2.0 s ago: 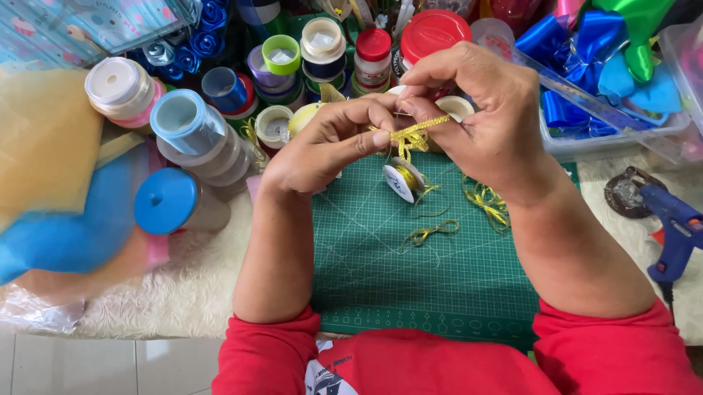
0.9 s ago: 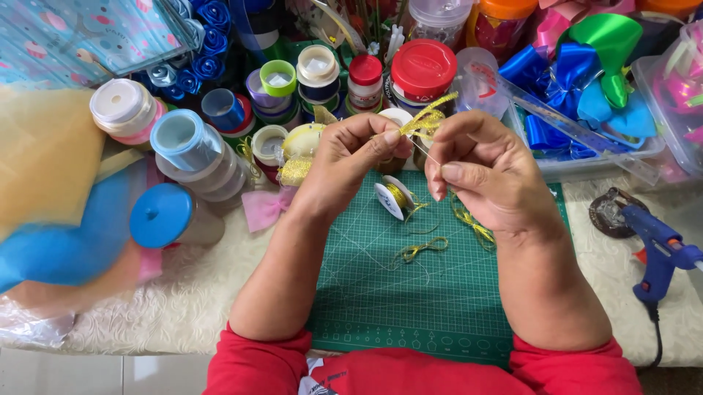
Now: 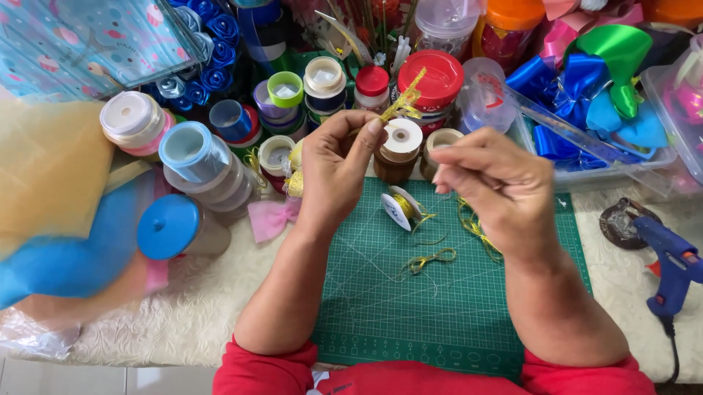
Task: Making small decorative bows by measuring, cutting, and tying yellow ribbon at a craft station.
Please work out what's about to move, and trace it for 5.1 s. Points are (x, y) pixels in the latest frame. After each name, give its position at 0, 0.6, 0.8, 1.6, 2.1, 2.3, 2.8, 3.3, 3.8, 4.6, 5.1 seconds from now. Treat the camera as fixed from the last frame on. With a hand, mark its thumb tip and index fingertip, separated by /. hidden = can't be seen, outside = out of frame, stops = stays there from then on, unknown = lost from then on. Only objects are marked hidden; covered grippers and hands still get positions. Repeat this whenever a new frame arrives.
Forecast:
gold ribbon bow: (402, 103) (439, 131) (439, 131) (442, 132) (430, 144) (430, 146) (430, 149) (427, 141) (451, 193) (454, 187) (457, 189)
needle with white thread: hidden hidden hidden hidden hidden hidden hidden hidden (431, 177) (448, 172) (462, 167)
left hand: (378, 124)/(381, 126) (411, 141)/(415, 139) (410, 142)/(417, 138) (412, 145)/(423, 142) (408, 154)/(414, 156) (408, 153)/(413, 158) (410, 156)/(417, 157) (403, 150)/(410, 151) (427, 181)/(432, 186) (434, 184)/(436, 192) (436, 186)/(438, 193)
right hand: (441, 174)/(437, 157) (418, 152)/(421, 145) (419, 151)/(422, 145) (422, 153)/(419, 150) (408, 155)/(410, 158) (409, 158)/(413, 161) (413, 164)/(417, 165) (416, 164)/(428, 153) (437, 171)/(431, 170) (482, 112)/(483, 126) (529, 98)/(527, 111)

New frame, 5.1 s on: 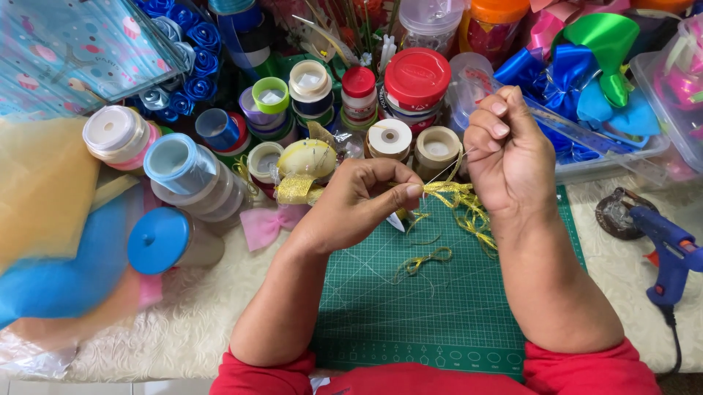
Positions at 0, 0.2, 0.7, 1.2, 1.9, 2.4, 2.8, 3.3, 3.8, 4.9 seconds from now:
gold ribbon bow: (443, 191) (443, 191) (446, 195) (449, 199) (408, 136) (411, 139) (411, 139) (411, 141) (413, 141) (453, 223)
needle with white thread: (450, 166) (451, 166) (457, 164) (461, 166) (395, 153) (398, 157) (397, 157) hidden hidden (435, 163)
left hand: (421, 188)/(425, 196) (423, 189)/(425, 196) (425, 194)/(426, 200) (427, 197)/(428, 203) (383, 145)/(392, 150) (389, 148)/(397, 151) (389, 148)/(397, 150) (389, 153)/(396, 156) (388, 152)/(397, 157) (426, 209)/(431, 218)
right hand: (513, 93)/(512, 106) (516, 92)/(516, 105) (529, 88)/(525, 96) (536, 86)/(532, 96) (395, 160)/(397, 150) (397, 157)/(407, 150) (398, 155)/(405, 151) (391, 159)/(401, 157) (392, 161)/(407, 150) (439, 130)/(434, 142)

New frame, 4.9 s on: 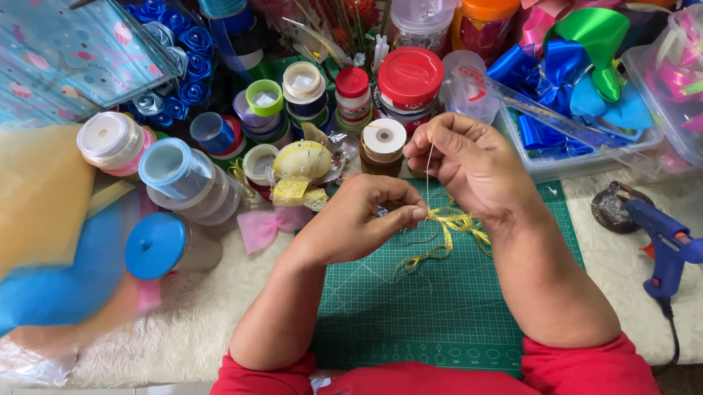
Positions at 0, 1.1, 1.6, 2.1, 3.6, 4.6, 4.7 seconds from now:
gold ribbon bow: (448, 221) (408, 148) (402, 140) (420, 174) (420, 149) (410, 123) (409, 126)
needle with white thread: (429, 161) hidden hidden hidden hidden (403, 166) (404, 173)
left hand: (422, 208)/(427, 216) (379, 148)/(387, 153) (374, 142)/(380, 145) (397, 156)/(403, 160) (395, 155)/(395, 155) (387, 144)/(396, 158) (386, 144)/(393, 157)
right hand: (433, 129)/(428, 141) (389, 162)/(392, 151) (384, 152)/(383, 148) (430, 155)/(424, 160) (406, 152)/(402, 148) (437, 174)/(441, 177) (437, 194)/(439, 194)

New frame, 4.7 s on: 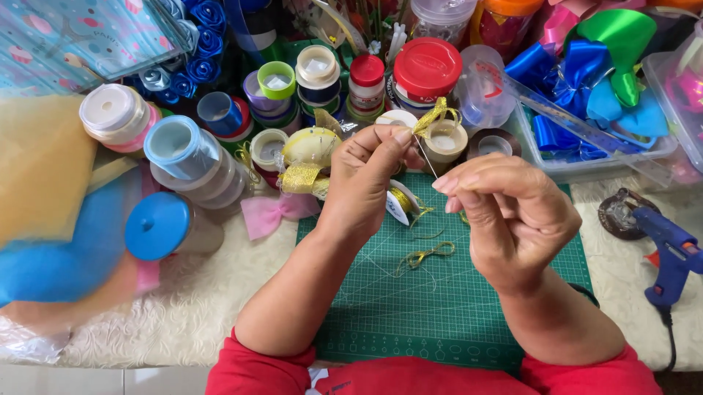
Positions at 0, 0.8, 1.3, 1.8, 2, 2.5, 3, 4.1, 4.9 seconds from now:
gold ribbon bow: (433, 117) (435, 122) (434, 120) (436, 123) (439, 128) (453, 150) (453, 143) (409, 103) (416, 106)
needle with white thread: (429, 165) hidden hidden hidden hidden hidden (446, 161) (396, 136) (458, 119)
left hand: (406, 135)/(413, 148) (410, 136)/(417, 155) (414, 136)/(420, 135) (417, 138)/(422, 138) (417, 141)/(422, 141) (429, 154)/(433, 155) (427, 152)/(429, 151) (385, 119)/(389, 117) (391, 121)/(398, 123)
right hand: (464, 188)/(465, 189) (425, 144)/(428, 142) (423, 143)/(426, 142) (422, 142)/(427, 144) (417, 145)/(424, 146) (434, 146)/(438, 132) (485, 170)/(484, 173) (408, 144)/(400, 130) (486, 110)/(485, 114)

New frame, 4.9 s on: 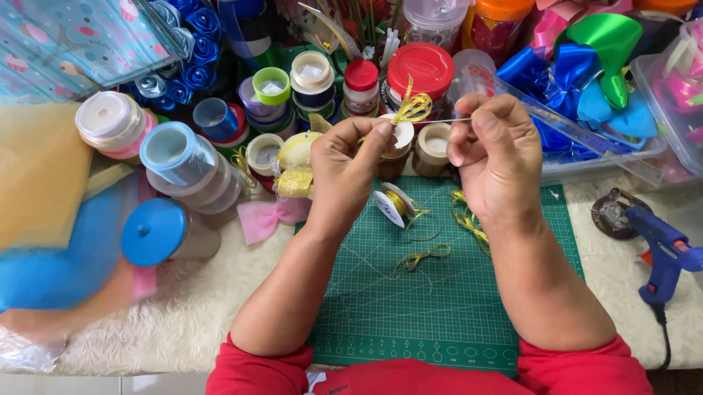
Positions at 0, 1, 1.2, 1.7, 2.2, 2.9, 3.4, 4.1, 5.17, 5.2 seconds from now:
gold ribbon bow: (410, 109) (420, 115) (420, 115) (421, 115) (421, 117) (445, 126) (443, 133) (441, 135) (468, 176) (469, 177)
needle with white thread: (450, 121) (409, 138) (409, 137) (410, 139) (409, 141) hidden hidden (472, 159) hidden hidden
black-handled scissors: hidden hidden hidden hidden hidden hidden hidden (528, 266) (552, 297) (552, 296)
left hand: (385, 124)/(392, 125) (400, 133)/(407, 129) (400, 132)/(405, 129) (401, 133)/(406, 133) (405, 136)/(408, 136) (415, 146)/(418, 140) (420, 151)/(419, 151) (413, 151)/(416, 156) (443, 181)/(443, 188) (443, 182)/(444, 188)
right hand: (478, 112)/(477, 115) (414, 137)/(415, 133) (415, 137)/(416, 134) (415, 137)/(417, 136) (412, 142)/(418, 138) (422, 140)/(425, 133) (497, 144)/(494, 149) (505, 144)/(527, 117) (575, 326)/(582, 309) (579, 328)/(585, 310)

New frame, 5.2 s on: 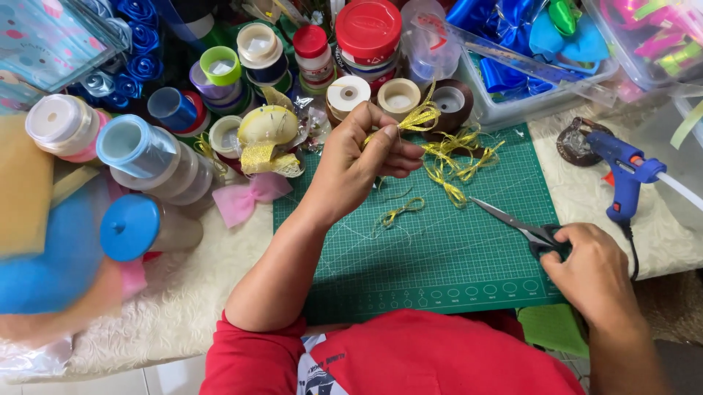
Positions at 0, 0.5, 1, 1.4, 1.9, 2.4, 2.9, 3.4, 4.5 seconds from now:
gold ribbon bow: (415, 118) (431, 150) (436, 160) (437, 159) (437, 159) (438, 158) (439, 158) (434, 149) (433, 138)
black-handled scissors: (527, 230) (510, 233) (474, 222) (471, 219) (469, 217) (467, 215) (468, 215) (512, 224) (503, 214)
left hand: (391, 127)/(394, 134) (410, 149)/(413, 154) (416, 157)/(423, 158) (416, 155)/(423, 158) (416, 155)/(424, 157) (415, 155)/(423, 157) (414, 155)/(423, 158) (409, 146)/(417, 150) (411, 136)/(422, 144)
right hand: (555, 256)/(560, 238) (529, 281)/(523, 257) (485, 253)/(487, 244) (484, 253)/(484, 242) (484, 253)/(488, 244) (482, 249)/(486, 243) (480, 249)/(487, 244) (531, 244)/(530, 232) (414, 196)/(411, 176)

